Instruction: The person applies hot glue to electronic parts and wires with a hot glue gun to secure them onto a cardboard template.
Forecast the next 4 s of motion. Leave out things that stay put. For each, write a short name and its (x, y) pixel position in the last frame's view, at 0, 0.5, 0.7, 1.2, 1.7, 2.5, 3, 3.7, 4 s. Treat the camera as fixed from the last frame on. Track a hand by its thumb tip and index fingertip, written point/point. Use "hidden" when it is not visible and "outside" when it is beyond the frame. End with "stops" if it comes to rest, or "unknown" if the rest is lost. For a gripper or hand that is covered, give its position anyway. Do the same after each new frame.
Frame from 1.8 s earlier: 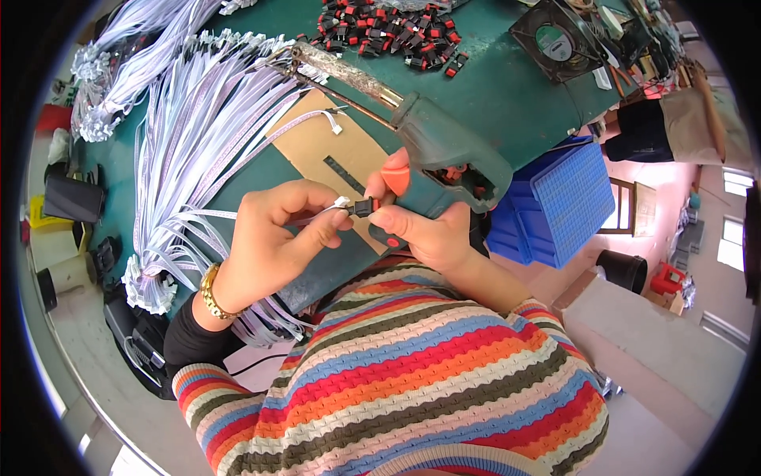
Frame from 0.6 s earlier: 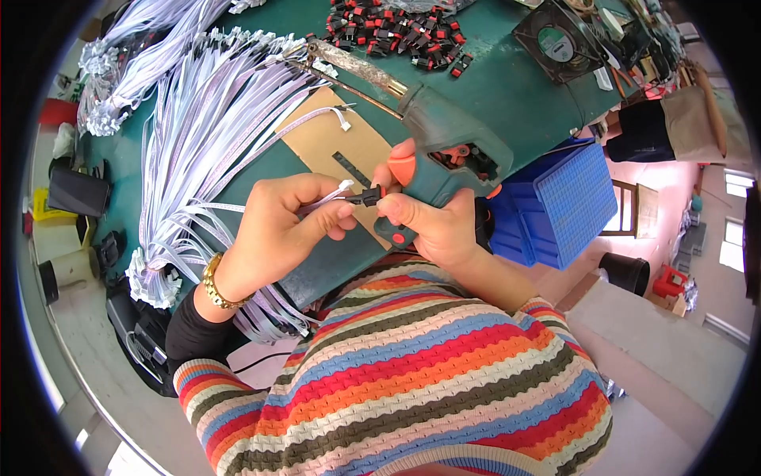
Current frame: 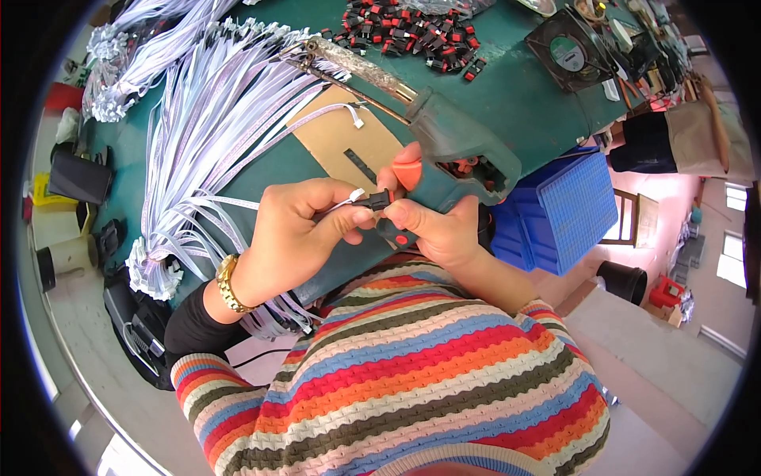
green soldering gun with orange trigger: (449, 140) (460, 145) (455, 149) (488, 148) (529, 148) (539, 153) (543, 158) (544, 160) (541, 151)
black switch with red button: (379, 200) (382, 195) (383, 205) (359, 230) hidden hidden hidden hidden hidden
black switch with red button: hidden hidden hidden hidden hidden (363, 111) (353, 149) (349, 144) (346, 146)
left hand: (361, 211)/(361, 211) (357, 210)/(353, 201) (355, 214)/(356, 208) (328, 260)/(334, 242) (367, 78)/(371, 64) (357, 115)/(363, 96) (344, 151)/(353, 136) (333, 140)/(353, 130) (342, 154)/(347, 134)
right hand: (389, 210)/(399, 154) (393, 207)/(411, 155) (398, 215)/(410, 167) (442, 187)/(444, 159) (491, 173)/(493, 147) (499, 184)/(506, 150) (501, 185)/(507, 151) (502, 187)/(510, 153) (502, 183)/(505, 147)

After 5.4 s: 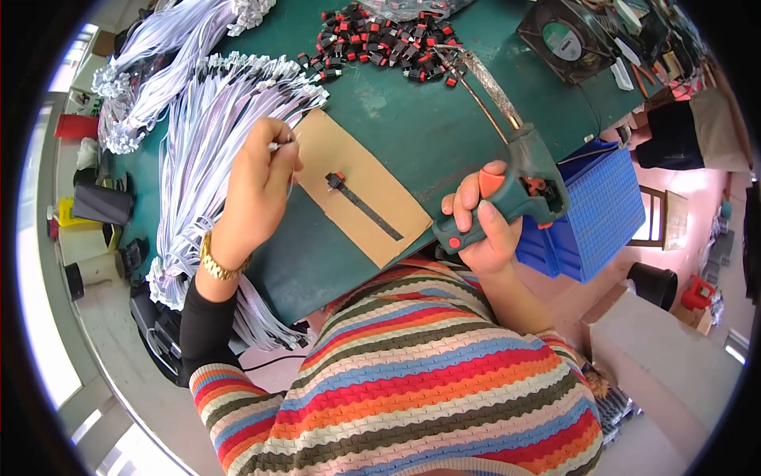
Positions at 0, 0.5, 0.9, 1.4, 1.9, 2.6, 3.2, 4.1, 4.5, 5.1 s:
green soldering gun with orange trigger: (531, 163) (496, 217) (471, 270) (465, 266) (467, 269) (482, 226) (430, 125) (433, 117) stops
black switch with red button: (335, 180) (335, 180) (335, 180) (335, 180) (335, 180) (335, 180) (333, 179) (338, 182) (324, 167) (328, 167)
white ribbon cable with connector: (244, 178) (242, 247) (238, 247) (240, 247) (240, 248) (239, 249) (237, 240) (243, 243) stops
left hand: (291, 150)/(294, 147) (318, 205)/(313, 202) (319, 205)/(314, 201) (322, 202)/(313, 200) (320, 202)/(311, 200) (320, 203)/(314, 199) (313, 198)/(310, 195) (327, 211)/(325, 205) (318, 205)/(321, 185) (324, 192)/(317, 184)
right hand: (484, 207)/(491, 164) (445, 253)/(443, 231) (450, 280)/(450, 278) (446, 281)/(442, 275) (449, 283)/(443, 273) (434, 271)/(432, 234) (404, 167)/(394, 141) (413, 153)/(392, 137) stops

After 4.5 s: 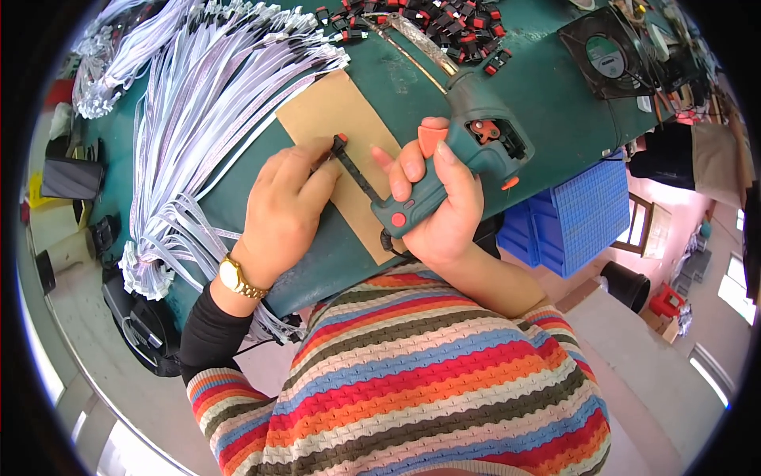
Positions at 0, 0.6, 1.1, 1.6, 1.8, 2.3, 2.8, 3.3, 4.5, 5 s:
green soldering gun with orange trigger: (477, 109) (477, 107) (488, 111) (436, 92) (432, 92) (438, 97) (501, 182) (489, 257) (473, 276) (495, 267)
black switch with red button: (339, 143) (344, 143) (359, 155) (356, 158) stops
left hand: (325, 185)/(333, 164) (333, 170)/(328, 162) (334, 200)/(342, 180) (338, 185)/(340, 172) (335, 179)/(331, 169) (340, 173)/(337, 167) (337, 176)/(334, 169) (340, 178)/(334, 161) (338, 175)/(299, 82) (338, 173)/(285, 77)
right hand: (450, 144)/(425, 120) (448, 144)/(426, 117) (444, 153)/(428, 118) (408, 140)/(388, 117) (408, 139)/(390, 117) (410, 147)/(395, 118) (464, 245)/(455, 192) (458, 277)/(458, 275) (457, 282)/(456, 272) (472, 284)/(462, 275)

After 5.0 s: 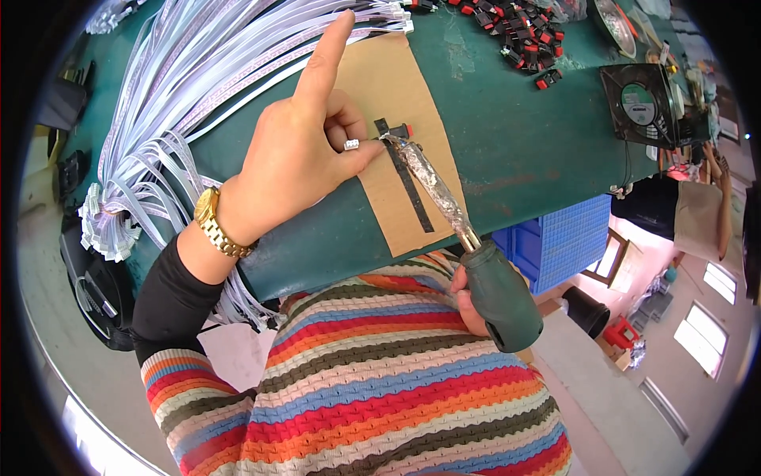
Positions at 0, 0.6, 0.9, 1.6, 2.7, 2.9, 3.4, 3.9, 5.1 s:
green soldering gun with orange trigger: (495, 276) (516, 275) (548, 241) (545, 165) (501, 183) (517, 176) (535, 177) (548, 203) (571, 184)
black switch with red button: (401, 132) (401, 132) (401, 132) (403, 131) (425, 242) (430, 231) (438, 231) (439, 243) (437, 239)
white ribbon cable with connector: (210, 182) (210, 179) (210, 181) (221, 188) (234, 212) (216, 199) (227, 201) (245, 206) (225, 200)
left hand: (365, 145)/(347, 18) (366, 146)/(357, 22) (366, 146)/(371, 37) (374, 134)/(372, 126) (392, 237)/(386, 231) (387, 228)/(378, 224) (399, 231)/(392, 224) (402, 237)/(395, 234) (402, 239)/(389, 239)
right hand: (469, 289)/(461, 279) (470, 273)/(468, 270) (500, 276)/(505, 225) (498, 215)/(492, 167) (421, 234)/(455, 177) (425, 227)/(466, 168) (433, 233)/(483, 171) (433, 250)/(497, 189) (429, 250)/(510, 160)

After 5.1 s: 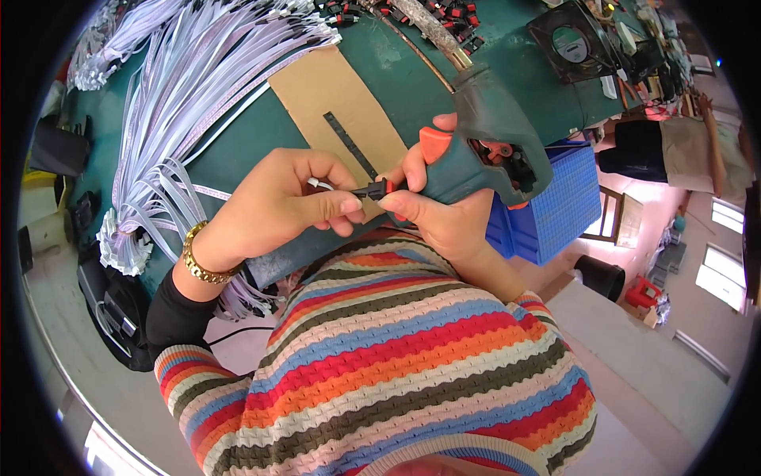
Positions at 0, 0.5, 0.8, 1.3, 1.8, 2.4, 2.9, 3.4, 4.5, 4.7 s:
green soldering gun with orange trigger: (490, 117) (489, 118) (472, 122) (544, 150) (570, 176) (529, 147) (561, 136) stops
black switch with red button: (379, 189) (380, 193) (375, 197) (337, 243) hidden hidden hidden hidden hidden hidden
white ribbon cable with connector: (216, 194) (226, 197) (226, 200) (214, 220) hidden hidden hidden hidden hidden hidden
slotted cardboard template: (340, 129) (340, 129) (340, 129) (340, 129) (353, 137) (368, 137) (384, 127) stops
left hand: (357, 200)/(351, 206) (357, 206)/(356, 214) (358, 212)/(362, 217) (308, 290)/(315, 266) (375, 237)/(388, 148) (402, 236)/(413, 156) outside outside outside outside
right hand: (381, 204)/(432, 116) (382, 211)/(430, 128) (379, 213)/(417, 137) (464, 189)/(501, 145) (518, 197)/(536, 171) (485, 174)/(496, 144) (528, 151)/(534, 129) stops

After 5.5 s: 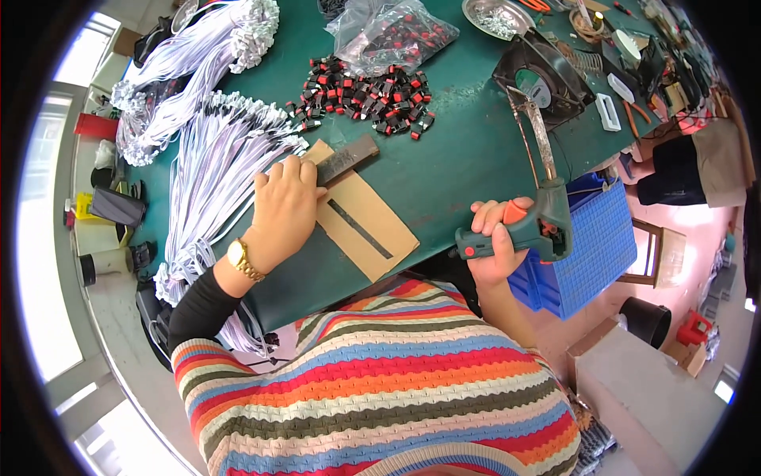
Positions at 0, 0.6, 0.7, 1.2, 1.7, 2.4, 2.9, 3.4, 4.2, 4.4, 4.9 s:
green soldering gun with orange trigger: (552, 209) (551, 209) (554, 209) (554, 210) (450, 177) (463, 188) (458, 171) (452, 175) (458, 183) (465, 186) (476, 213)
black switch with red button: hidden hidden hidden hidden (328, 227) (327, 219) (328, 219) (320, 213) (333, 219) stops
white ribbon cable with connector: hidden hidden hidden hidden hidden hidden hidden hidden hidden (283, 159) (234, 198)
left hand: (318, 191)/(308, 173) (279, 188)/(280, 173) (299, 176)/(302, 158) (314, 113)/(319, 105) (322, 232)/(321, 217) (319, 229)/(316, 215) (308, 223)/(310, 212) (316, 228)/(313, 213) (288, 180)/(289, 169) (281, 154)/(281, 150) (240, 204)/(245, 206)
right hand: (498, 229)/(518, 196) (507, 228)/(522, 196) (509, 226)/(524, 196) (506, 224)/(522, 198) (414, 230)/(421, 197) (423, 237)/(429, 200) (429, 224)/(427, 189) (426, 232)/(421, 192) (434, 239)/(426, 198) (435, 242)/(431, 199) (426, 258)/(435, 214)

